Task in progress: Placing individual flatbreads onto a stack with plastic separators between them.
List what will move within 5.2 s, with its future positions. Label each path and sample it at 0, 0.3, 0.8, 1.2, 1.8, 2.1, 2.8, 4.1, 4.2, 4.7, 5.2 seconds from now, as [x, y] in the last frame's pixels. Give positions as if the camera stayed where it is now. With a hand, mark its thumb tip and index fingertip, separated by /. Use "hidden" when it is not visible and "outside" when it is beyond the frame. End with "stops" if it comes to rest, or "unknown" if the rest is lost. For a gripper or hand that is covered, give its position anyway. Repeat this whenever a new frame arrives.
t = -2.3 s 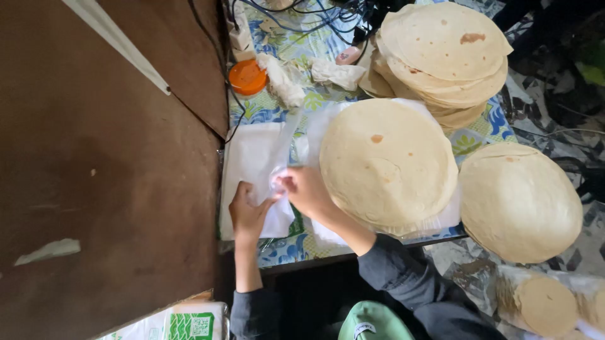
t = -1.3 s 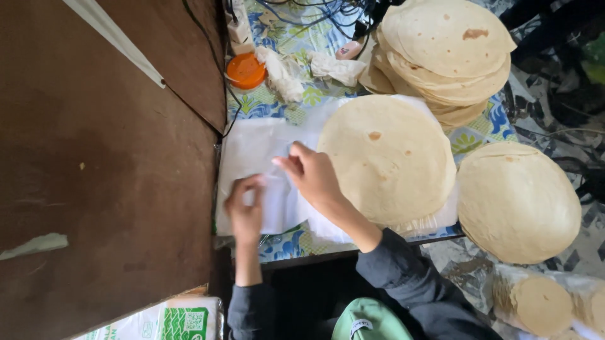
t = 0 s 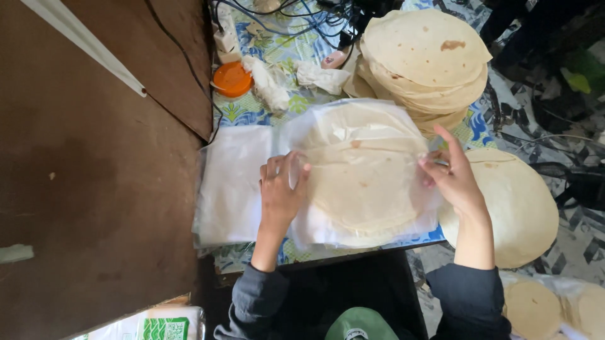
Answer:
clear plastic sheet: [359, 170] [356, 173] [359, 172] [363, 150] [380, 153] [384, 155] [366, 170] stops
left hand: [308, 169]/[295, 153] [298, 173]/[275, 151] [300, 171]/[273, 145] [306, 142]/[294, 112] [310, 146]/[283, 120] [336, 169]/[307, 117] [314, 188]/[295, 161] [301, 136]/[294, 132] [301, 132]/[280, 118] [358, 167]/[327, 131] [350, 166]/[321, 131]
right hand: [421, 163]/[434, 128] [420, 171]/[417, 148] [423, 166]/[422, 155] [417, 133]/[421, 115] [443, 154]/[442, 131] [437, 162]/[440, 129] [433, 190]/[429, 160] [418, 129]/[418, 115] [421, 129]/[418, 117] [369, 158]/[373, 129] [450, 178]/[475, 158]

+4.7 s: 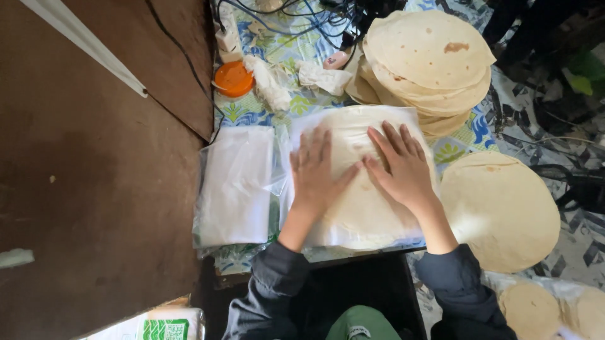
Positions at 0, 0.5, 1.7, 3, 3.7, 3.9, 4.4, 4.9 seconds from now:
plain round flatbread: [499, 212] [499, 212] [503, 213] [427, 201] [369, 171] stops
clear plastic sheet: hidden hidden hidden hidden hidden [242, 184] [243, 186] [360, 143]
left hand: [356, 168]/[326, 131] [348, 167]/[320, 132] [398, 200]/[387, 160] [353, 222]/[352, 185] [311, 166]/[299, 163] [283, 189]/[277, 182] [253, 193]/[251, 188] [323, 191]/[307, 159]
right hand: [368, 160]/[372, 130] [448, 181]/[473, 161] [456, 200]/[466, 192] [476, 162]/[466, 155] [421, 141]/[429, 139] [408, 152]/[434, 118] [363, 174]/[368, 148] [363, 177]/[353, 143]

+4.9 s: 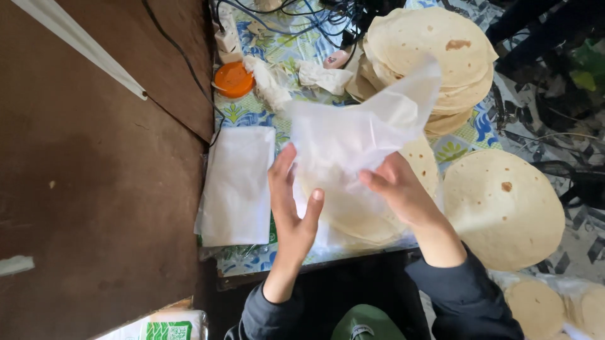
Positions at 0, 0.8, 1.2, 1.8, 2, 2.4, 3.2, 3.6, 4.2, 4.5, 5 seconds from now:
clear plastic sheet: [357, 142] [386, 126] [380, 131] [367, 168] [363, 166] [368, 165] stops
brown-spotted round flatbread: [504, 210] [504, 210] [504, 210] [504, 210] [504, 210] [504, 210] [504, 210] [504, 210] [507, 202] [516, 209] [503, 224]
left hand: [321, 191]/[305, 159] [307, 128]/[314, 137] [310, 130]/[325, 135] [315, 181]/[274, 146] [317, 192]/[281, 158] [307, 184]/[276, 149] [370, 156]/[361, 135] [385, 163]/[355, 121] [385, 159]/[371, 130] [384, 158]/[369, 137] [387, 153]/[367, 139]
right hand: [361, 176]/[351, 142] [434, 114]/[429, 119] [439, 119]/[430, 121] [428, 164]/[451, 116] [430, 193]/[428, 159] [432, 199]/[431, 173] [452, 199]/[460, 176] [456, 192]/[460, 190] [467, 193]/[468, 191] [540, 229]/[534, 217] unknown

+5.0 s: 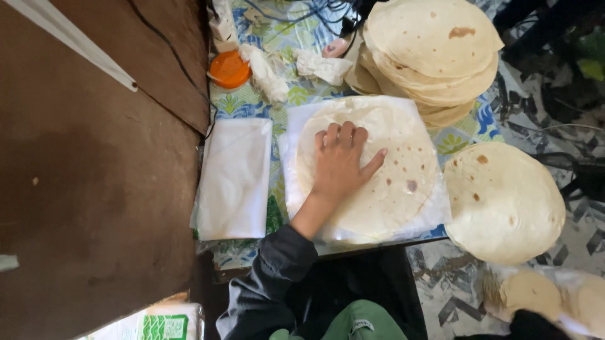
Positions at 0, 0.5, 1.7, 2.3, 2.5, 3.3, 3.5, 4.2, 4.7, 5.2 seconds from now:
brown-spotted round flatbread: [498, 230] [469, 267] [372, 165] [369, 169] stops
clear plastic sheet: [234, 178] [234, 178] [234, 178] [234, 178] [234, 178] [241, 181] [248, 182] [241, 180] [244, 182] [247, 182]
left hand: [384, 155]/[364, 140] [371, 218]/[378, 183] [319, 173]/[294, 137] [260, 189]/[235, 179] [258, 188]/[243, 179] [247, 193]/[241, 189] [251, 205]/[231, 191] [253, 200]/[232, 185] [272, 204]/[265, 189] [272, 203]/[266, 188]

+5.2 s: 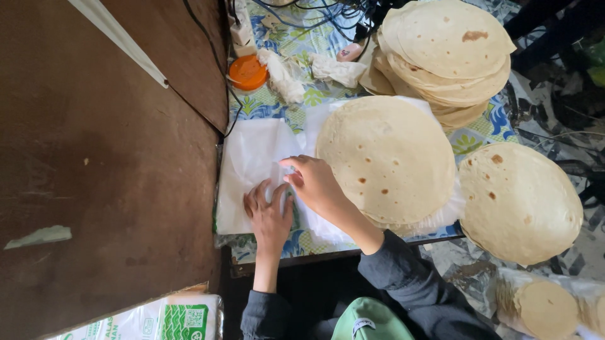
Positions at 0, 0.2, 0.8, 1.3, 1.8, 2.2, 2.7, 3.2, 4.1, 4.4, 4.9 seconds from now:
clear plastic sheet: [272, 175] [273, 174] [321, 168] [383, 168] [400, 150] [413, 144] [412, 149] [396, 162] [388, 166] stops
clear plastic sheet: hidden hidden [251, 176] [251, 176] [262, 163] [260, 167] stops
left hand: [291, 199]/[285, 185] [290, 198]/[284, 185] [275, 195]/[268, 182] [309, 165]/[303, 152] [266, 155]/[259, 142] [325, 155]/[313, 130] [341, 131]/[320, 100] [340, 163]/[292, 125] [327, 151]/[313, 127] [322, 143]/[319, 116] [384, 159]/[372, 131]
right hand: [287, 176]/[281, 162] [289, 176]/[282, 162] [335, 142]/[326, 129] [464, 147]/[461, 133] [456, 124]/[449, 88] [433, 164]/[415, 94] [478, 132]/[481, 97] [461, 169]/[481, 124] [448, 139]/[451, 119] [444, 128]/[450, 108] [396, 151]/[396, 123]

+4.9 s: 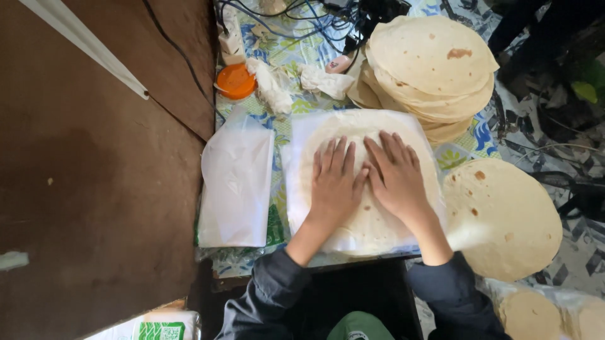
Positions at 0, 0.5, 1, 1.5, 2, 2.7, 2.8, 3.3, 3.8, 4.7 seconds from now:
clear plastic sheet: [237, 179] [237, 179] [237, 179] [237, 179] [223, 189] [242, 195] [242, 195] [233, 191] [241, 192] [241, 192]
left hand: [362, 173]/[349, 145] [360, 183]/[315, 141] [360, 182]/[316, 140] [338, 183]/[303, 146] [252, 195]/[237, 181] [338, 200]/[337, 183] [338, 200]/[337, 183] [260, 196]/[252, 180] [302, 196]/[269, 173] [470, 234]/[455, 200]
right hand: [373, 165]/[372, 137] [370, 171]/[391, 133] [373, 170]/[393, 134] [439, 174]/[446, 156] [455, 204]/[474, 183] [447, 198]/[461, 193] [447, 202]/[458, 196] [457, 193]/[463, 193] [449, 194]/[465, 191] [486, 197]/[500, 192]

